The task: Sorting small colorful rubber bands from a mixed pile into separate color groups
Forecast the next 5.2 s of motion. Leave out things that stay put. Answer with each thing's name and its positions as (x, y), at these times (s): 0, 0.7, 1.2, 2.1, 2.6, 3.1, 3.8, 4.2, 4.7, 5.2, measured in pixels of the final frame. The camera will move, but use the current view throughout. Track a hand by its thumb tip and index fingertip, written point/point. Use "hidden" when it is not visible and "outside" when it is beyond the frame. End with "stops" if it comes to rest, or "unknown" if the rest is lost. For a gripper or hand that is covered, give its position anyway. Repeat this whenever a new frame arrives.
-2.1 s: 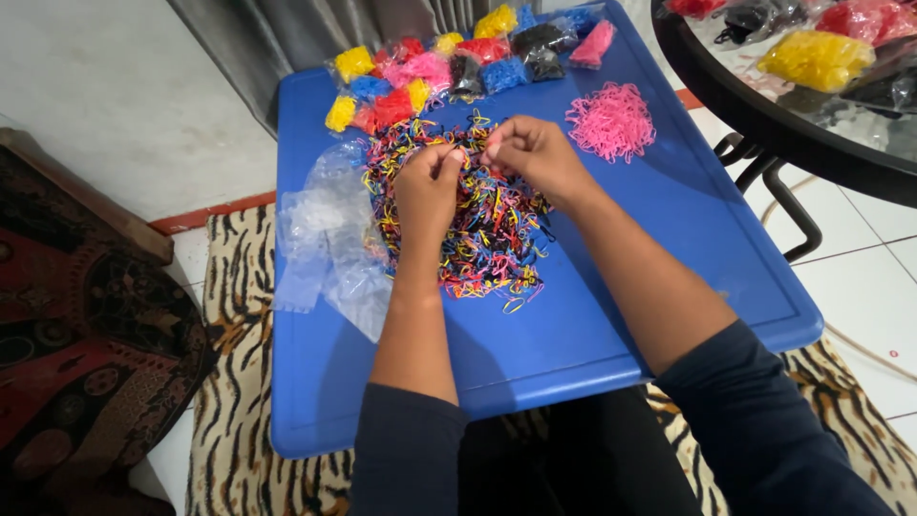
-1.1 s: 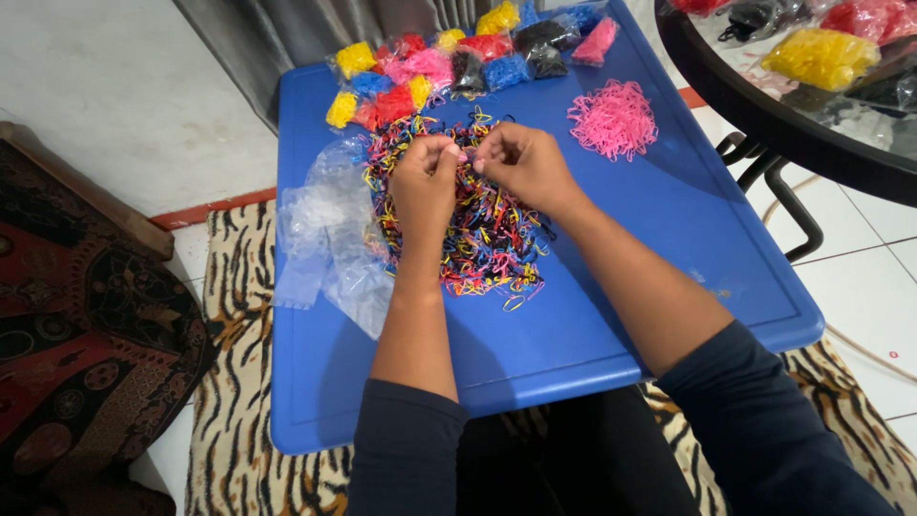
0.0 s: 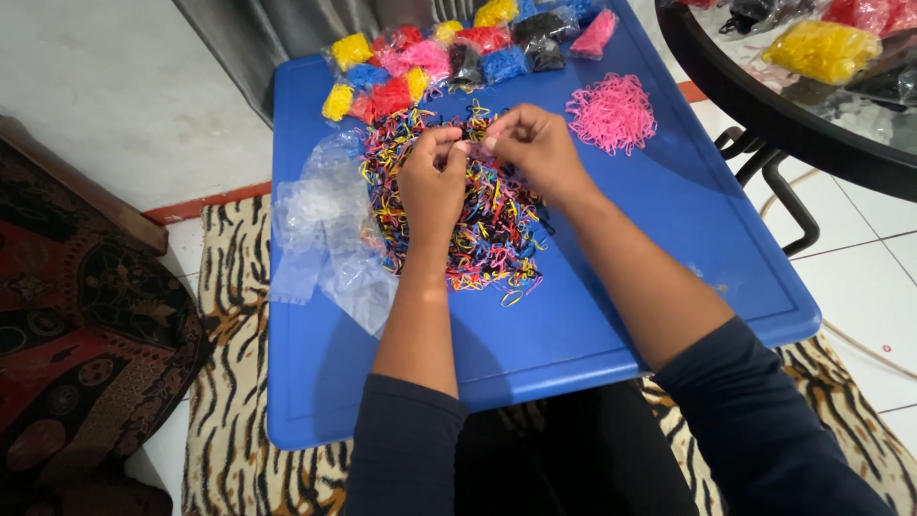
pink rubber band: (477, 149) (509, 152) hidden hidden hidden hidden hidden hidden hidden hidden
pink rubber band: hidden hidden hidden (515, 138) (497, 151) hidden hidden hidden hidden hidden
left hand: (462, 148)/(461, 135) (503, 158)/(505, 134) (518, 186)/(509, 163) (503, 158)/(497, 132) (483, 155)/(485, 149) (473, 155)/(479, 148) (471, 155)/(469, 148) (476, 157)/(476, 149) (472, 153)/(474, 149) (453, 159)/(455, 142)
right hand: (479, 143)/(484, 130) (505, 139)/(507, 131) (619, 112)/(611, 113) (516, 145)/(508, 138) (505, 146)/(498, 144) (582, 114)/(573, 114) (524, 159)/(512, 157) (484, 161)/(484, 150) (577, 111)/(568, 111) (536, 161)/(529, 150)

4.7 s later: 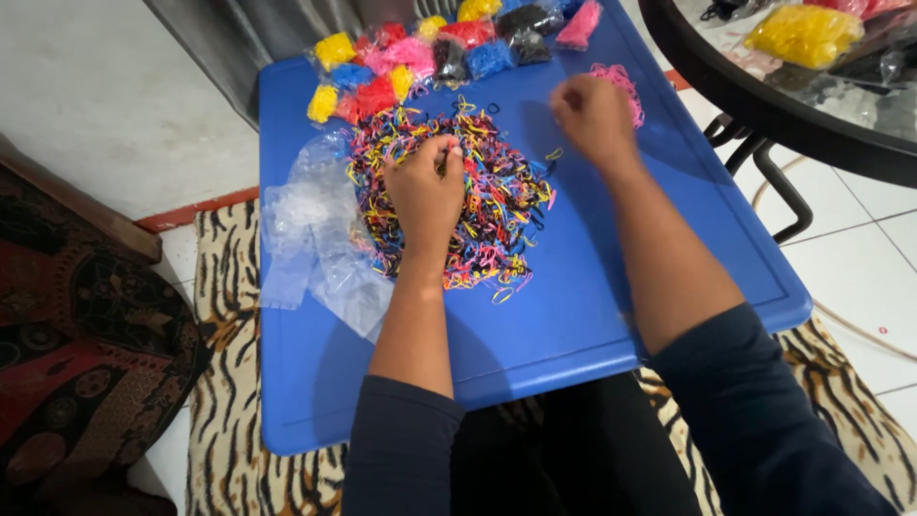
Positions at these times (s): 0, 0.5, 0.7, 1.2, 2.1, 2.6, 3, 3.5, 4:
pink rubber band: hidden hidden hidden (494, 165) (514, 137) (490, 154) hidden hidden hidden
left hand: (456, 151)/(459, 146) (439, 157)/(440, 139) (458, 154)/(454, 140) (455, 167)/(455, 166) (477, 167)/(475, 159) (483, 151)/(479, 152) (463, 160)/(461, 159) (427, 168)/(410, 152) (474, 182)/(447, 149)
right hand: (562, 103)/(553, 104) (523, 156)/(516, 145) (514, 159)/(513, 155) (492, 162)/(491, 159) (520, 146)/(518, 147) (486, 170)/(485, 166) (582, 115)/(591, 118) (536, 167)/(525, 167) (510, 161)/(503, 153)

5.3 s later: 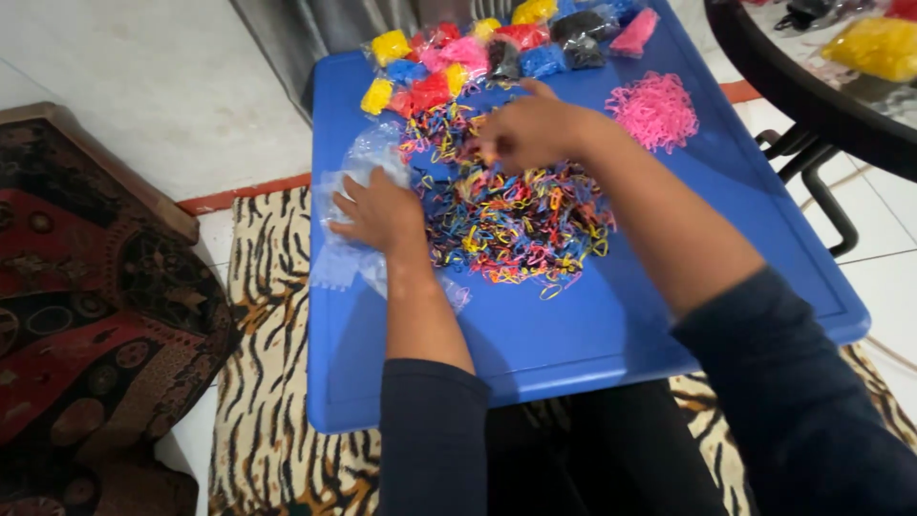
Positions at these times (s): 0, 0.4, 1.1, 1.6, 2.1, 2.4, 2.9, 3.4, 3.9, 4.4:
left hand: (395, 191)/(383, 173) (500, 135)/(487, 145) (515, 158)/(491, 124) (487, 156)/(483, 131) (485, 164)/(487, 127) (485, 163)/(488, 128) (488, 161)/(488, 131) (484, 166)/(489, 129) (490, 167)/(494, 132) (491, 162)/(492, 134)
right hand: (502, 161)/(501, 170) (551, 218)/(521, 187) (563, 131)/(550, 121) (528, 151)/(502, 139) (590, 107)/(582, 102) (595, 106)/(589, 89) (567, 121)/(555, 114) (615, 85)/(597, 76) (594, 99)/(590, 95) (546, 120)/(543, 120)

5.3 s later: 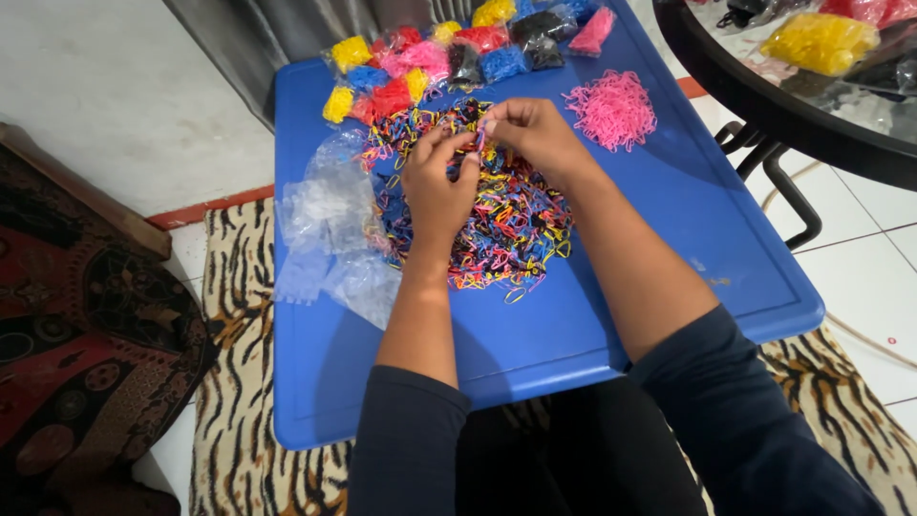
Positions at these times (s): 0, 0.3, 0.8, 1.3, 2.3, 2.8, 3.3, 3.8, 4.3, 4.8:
pink rubber band: hidden hidden hidden hidden hidden (469, 156) (524, 117) hidden hidden hidden
left hand: (475, 157)/(470, 135) (470, 154)/(465, 151) (460, 166)/(465, 169) (460, 157)/(460, 149) (461, 162)/(459, 148) (464, 157)/(447, 163) (468, 165)/(468, 129) (507, 172)/(507, 178) (452, 158)/(458, 161) (460, 157)/(457, 156)
right hand: (481, 125)/(477, 124) (478, 132)/(473, 133) (602, 98)/(586, 98) (542, 134)/(523, 110) (496, 145)/(485, 135) (476, 160)/(471, 149) (530, 109)/(526, 118) (561, 114)/(548, 119) (528, 139)/(526, 144) (476, 166)/(480, 160)

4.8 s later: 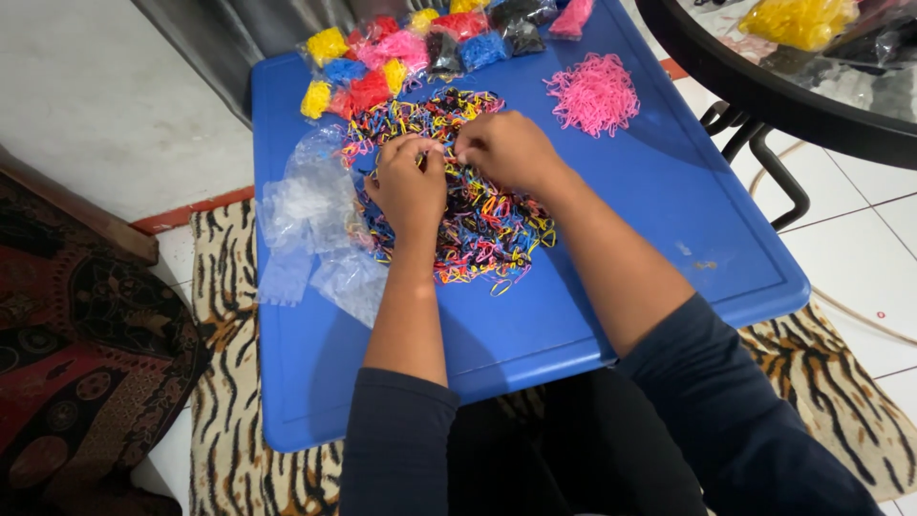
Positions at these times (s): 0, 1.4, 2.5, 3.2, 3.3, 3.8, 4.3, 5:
pink rubber band: (456, 155) (459, 134) hidden hidden hidden hidden hidden hidden
pink rubber band: hidden hidden hidden (481, 113) (480, 124) (464, 140) (487, 115) (455, 132)
left hand: (441, 151)/(438, 150) (426, 140)/(435, 130) (441, 153)/(433, 145) (436, 147)/(436, 138) (441, 145)/(437, 128) (443, 148)/(441, 143) (428, 145)/(426, 119) (452, 153)/(452, 143)
right hand: (458, 160)/(462, 153) (464, 132)/(462, 133) (554, 88)/(542, 85) (485, 117)/(473, 123) (470, 127)/(465, 132) (450, 143)/(439, 137) (480, 111)/(462, 109) (451, 134)/(449, 140)

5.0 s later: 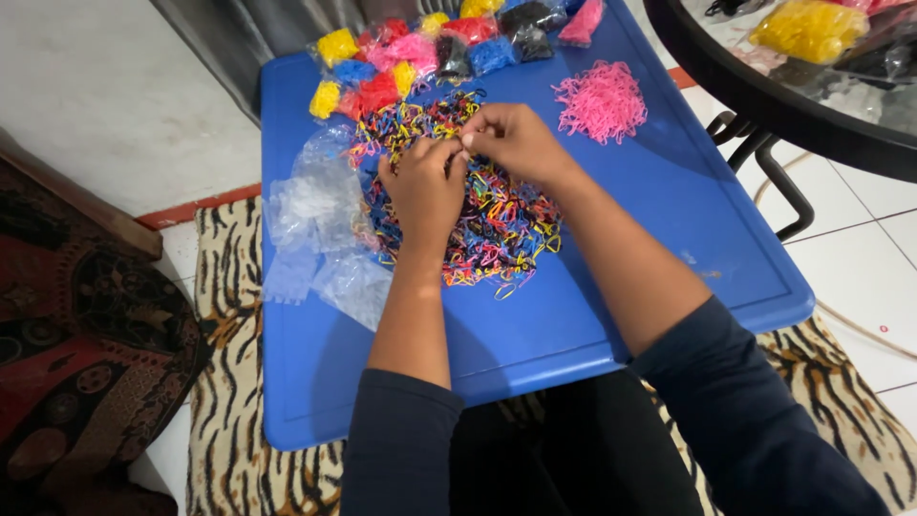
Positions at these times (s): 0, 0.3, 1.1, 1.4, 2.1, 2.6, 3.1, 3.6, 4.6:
pink rubber band: (467, 136) (538, 90) hidden hidden hidden hidden hidden hidden hidden
pink rubber band: hidden hidden (466, 149) (475, 134) (469, 141) (496, 115) hidden hidden hidden
pink rubber band: hidden hidden hidden hidden hidden hidden (442, 151) (449, 140) (561, 119)
left hand: (463, 157)/(463, 147) (449, 151)/(450, 148) (453, 146)/(454, 147) (450, 147)/(448, 141) (452, 144)/(450, 143) (452, 149)/(454, 141) (441, 152)/(444, 150) (446, 144)/(448, 135) (478, 163)/(479, 152)
right hand: (462, 138)/(460, 143) (536, 94)/(531, 99) (464, 149)/(462, 141) (477, 139)/(470, 129) (480, 138)/(473, 135) (504, 110)/(496, 114) (521, 107)/(513, 106) (449, 144)/(446, 137) (559, 122)/(552, 112)

